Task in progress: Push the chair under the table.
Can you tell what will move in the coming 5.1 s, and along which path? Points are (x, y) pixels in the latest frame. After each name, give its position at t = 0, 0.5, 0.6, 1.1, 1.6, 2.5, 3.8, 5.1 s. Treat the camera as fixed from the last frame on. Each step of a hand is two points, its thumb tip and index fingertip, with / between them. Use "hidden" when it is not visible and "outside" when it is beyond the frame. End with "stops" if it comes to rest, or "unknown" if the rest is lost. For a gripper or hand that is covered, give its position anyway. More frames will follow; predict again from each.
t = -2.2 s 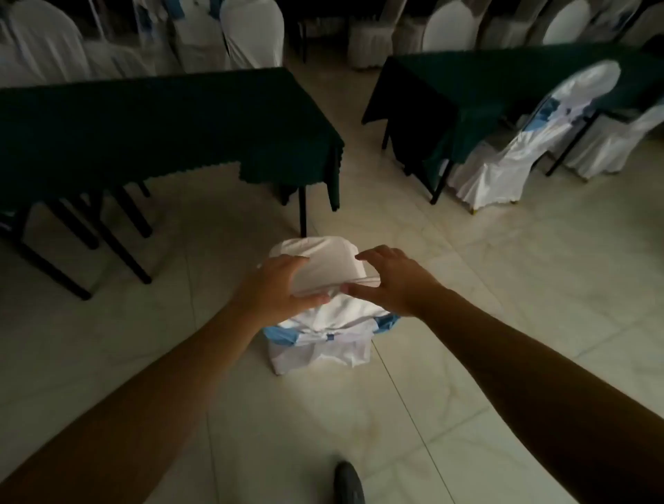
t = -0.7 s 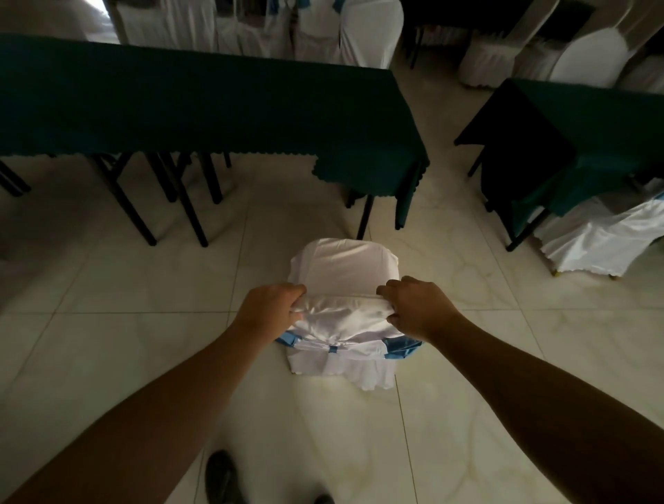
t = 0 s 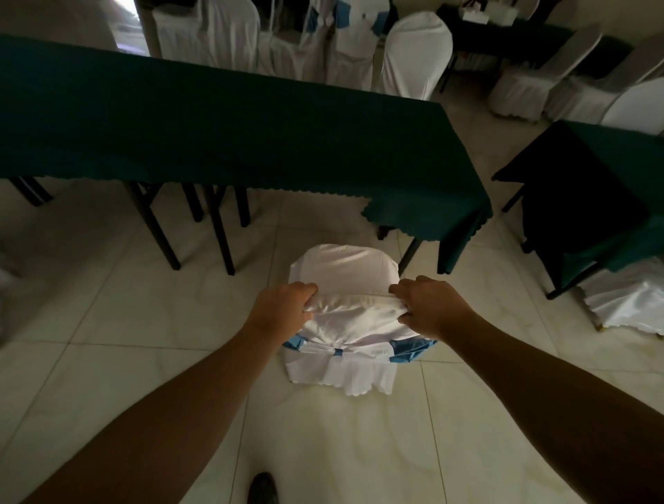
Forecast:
white-covered chair with blue sash: (345, 315) (315, 248) (317, 238) (339, 196) (330, 188) (313, 256) stops
left hand: (312, 314)/(306, 302) (288, 246)/(283, 235) (292, 231)/(288, 222) (316, 180)/(311, 172) (305, 179)/(304, 169) (287, 167)/(262, 148) outside outside
right hand: (397, 317)/(388, 289) (360, 247)/(353, 226) (359, 237)/(353, 217) (371, 186)/(362, 171) (361, 179)/(355, 166) (307, 168)/(302, 139) outside outside

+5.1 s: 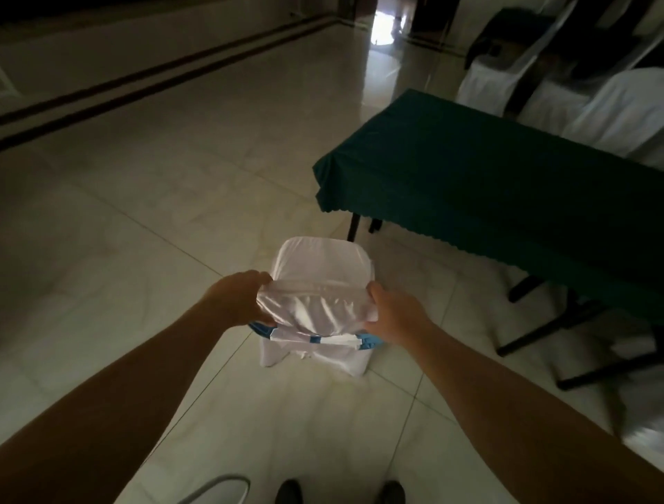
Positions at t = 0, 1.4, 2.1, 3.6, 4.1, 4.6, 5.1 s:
white-covered chair with blue sash: (317, 303) (458, 310) (505, 282) (508, 233) (432, 295) stops
left hand: (273, 326)/(269, 288) (421, 283)/(431, 266) (470, 247)/(477, 231) (477, 213)/(488, 198) (495, 193)/(487, 155) (395, 108)/(376, 70) (269, 45)/(254, 15)
right hand: (357, 316)/(368, 295) (517, 315)/(517, 298) (557, 277)/(564, 262) (556, 241)/(562, 223) (528, 201)/(546, 169) (428, 116)/(439, 80) (290, 47)/(303, 21)

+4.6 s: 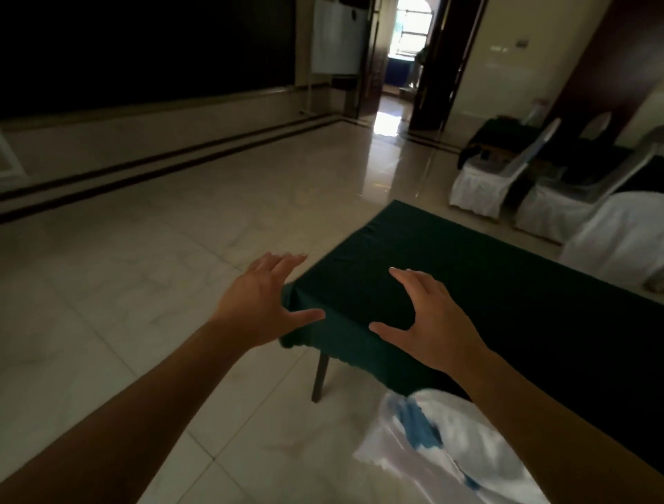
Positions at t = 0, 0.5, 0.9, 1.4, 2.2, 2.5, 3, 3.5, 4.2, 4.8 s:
left hand: (323, 314)/(304, 252) (189, 195)/(181, 159) (216, 157)/(210, 134) (279, 133)/(280, 121) (376, 127)/(381, 120) (414, 125)/(419, 120) (478, 130)/(486, 129) (541, 142)/(551, 140) (637, 158)/(657, 157) outside
right hand: (373, 326)/(392, 268) (216, 198)/(239, 167) (232, 159)/(248, 143) (286, 140)/(300, 131) (379, 135)/(394, 134) (418, 131)/(431, 131) (479, 132)/(494, 134) (542, 142)/(558, 144) (629, 160)/(648, 164) outside

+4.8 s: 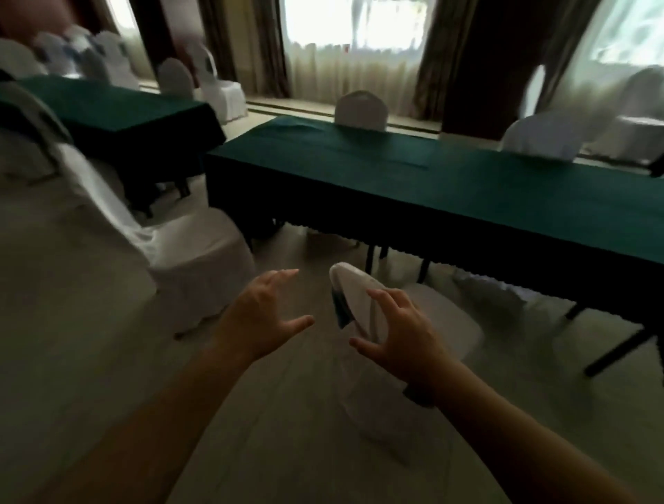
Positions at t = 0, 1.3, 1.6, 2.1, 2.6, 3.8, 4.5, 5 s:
white-covered chair with blue sash: (399, 343) (393, 339) (393, 338) (419, 344) (465, 347) (581, 273) (598, 257) (602, 259)
left hand: (312, 322)/(296, 271) (353, 286)/(358, 279) (355, 286)/(362, 281) (394, 294)/(403, 289) (457, 295)/(465, 292) (582, 228)/(582, 226) (587, 225)/(587, 220) (585, 235)/(584, 231)
right hand: (351, 343)/(370, 289) (395, 337)/(416, 328) (409, 329)/(416, 323) (455, 344)/(469, 335) (527, 350)/(542, 342) (650, 253)/(663, 242) (651, 244)/(658, 233) (650, 258)/(656, 248)

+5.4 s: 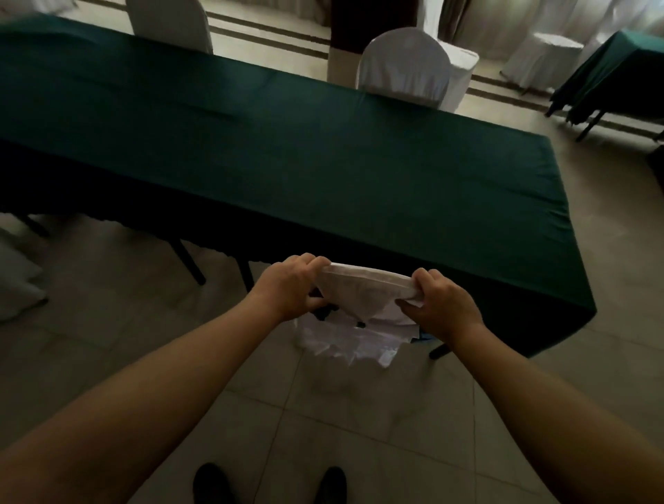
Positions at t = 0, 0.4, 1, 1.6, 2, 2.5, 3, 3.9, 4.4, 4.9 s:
white-covered chair with blue sash: (19, 279) (19, 279) (19, 279) (19, 279) (19, 279) (19, 279) (19, 279) outside outside outside
left hand: (327, 303)/(328, 261) (184, 301)/(160, 245) outside outside unknown
right hand: (401, 305)/(414, 291) (262, 293)/(274, 246) outside outside outside outside outside outside outside outside

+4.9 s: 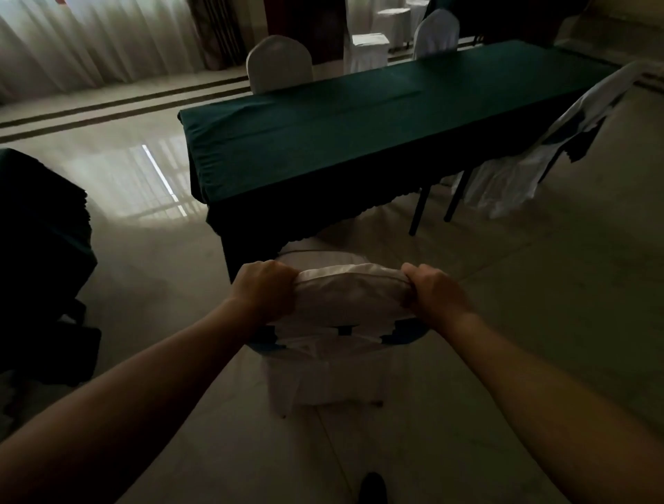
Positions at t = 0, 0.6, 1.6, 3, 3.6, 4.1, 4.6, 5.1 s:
white-covered chair with blue sash: (334, 324) (358, 289) (369, 228) (367, 217) (370, 216) (370, 213) (375, 212) (368, 214)
left hand: (295, 292)/(293, 282) (355, 229)/(352, 223) (381, 151)/(375, 143) (379, 151)/(377, 135) (371, 158)/(367, 145) (369, 152)/(362, 143) (378, 152)/(373, 143) (366, 156)/(360, 147)
right hand: (407, 293)/(407, 282) (442, 226)/(442, 216) (439, 140)/(435, 128) (433, 132)/(429, 123) (443, 138)/(437, 126) (447, 131)/(443, 126) (451, 126)/(446, 120) (444, 129)/(437, 125)

